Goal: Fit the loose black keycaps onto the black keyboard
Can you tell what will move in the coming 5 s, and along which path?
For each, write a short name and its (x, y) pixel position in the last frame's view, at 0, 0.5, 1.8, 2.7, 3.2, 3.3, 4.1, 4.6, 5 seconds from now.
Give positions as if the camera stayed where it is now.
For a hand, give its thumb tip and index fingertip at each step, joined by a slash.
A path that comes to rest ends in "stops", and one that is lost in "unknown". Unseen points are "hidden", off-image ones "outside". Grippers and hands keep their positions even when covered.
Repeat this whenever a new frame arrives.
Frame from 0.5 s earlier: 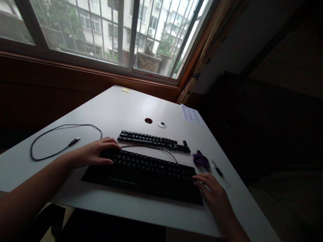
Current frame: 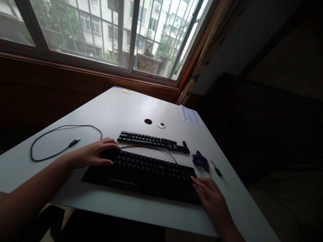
long black keycap: (184, 144) (184, 144) (184, 144) (184, 144) (184, 144) (184, 144) (184, 144) (185, 140) (193, 155)
right hand: (195, 185)/(191, 178) (197, 188)/(192, 180) (193, 186)/(190, 181) (196, 187)/(192, 180) (196, 186)/(191, 180) (197, 187)/(191, 180) (187, 142)/(188, 143) (183, 137)/(184, 135) (193, 156)/(193, 154)

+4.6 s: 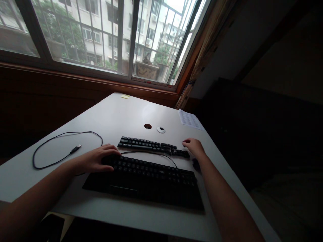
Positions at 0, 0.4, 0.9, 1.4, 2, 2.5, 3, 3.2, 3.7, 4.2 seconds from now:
long black keycap: (184, 145) (193, 160) (198, 184) stops
right hand: (182, 141)/(184, 139) (194, 160)/(193, 158) (199, 185)/(198, 184) (198, 186)/(198, 186) (199, 185)/(197, 186) (201, 186)/(198, 184) (198, 186)/(198, 186) stops

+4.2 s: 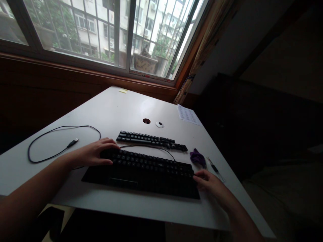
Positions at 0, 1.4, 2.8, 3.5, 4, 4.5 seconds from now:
left hand: (111, 162)/(120, 150) (111, 162)/(120, 151) (113, 162)/(121, 149) (111, 161)/(120, 149) (111, 159)/(120, 148) (112, 131)/(117, 132)
right hand: (193, 176)/(195, 177) (194, 175)/(191, 174) (196, 176)/(193, 174) (195, 176)/(193, 173) (198, 176)/(194, 173) (200, 177)/(196, 174)

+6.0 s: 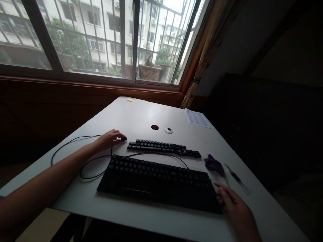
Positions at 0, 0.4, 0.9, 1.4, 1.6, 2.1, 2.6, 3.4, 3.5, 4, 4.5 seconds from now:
wide black keycap: (124, 139) (106, 160) (109, 169) stops
left hand: (123, 140)/(125, 138) (101, 163)/(108, 158) (102, 173)/(110, 171) (101, 174)/(110, 171) (101, 173)/(109, 170) (101, 174)/(109, 170) (102, 176)/(109, 174) (102, 176)/(113, 171) stops

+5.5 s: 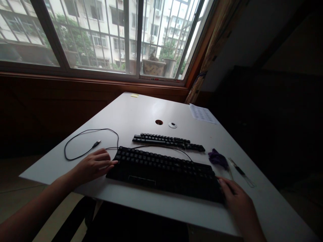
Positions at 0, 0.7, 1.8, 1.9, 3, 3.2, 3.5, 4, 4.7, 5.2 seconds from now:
left hand: (111, 166)/(118, 165) (110, 165)/(119, 162) (110, 164)/(118, 162) (109, 164)/(118, 162) (110, 163)/(119, 160) (112, 158)/(121, 153) (128, 140)/(134, 138) (139, 137)/(143, 134) (135, 134)/(139, 132) (137, 131)/(137, 131)

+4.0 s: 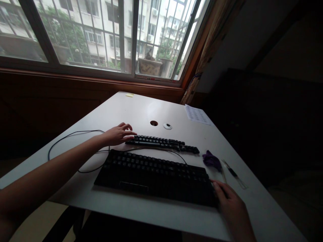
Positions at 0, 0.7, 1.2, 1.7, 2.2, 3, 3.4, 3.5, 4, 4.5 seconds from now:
black keycap: (131, 136) (131, 133) (130, 132) (130, 133) (118, 150) (114, 164) (114, 165) stops
left hand: (133, 138)/(137, 136) (129, 135)/(133, 134) (131, 132)/(131, 132) (132, 133)/(130, 133) (117, 150)/(119, 149) (111, 168)/(114, 166) (113, 168)/(114, 167) (112, 168)/(115, 167) (107, 173)/(117, 168) (105, 172)/(113, 168)

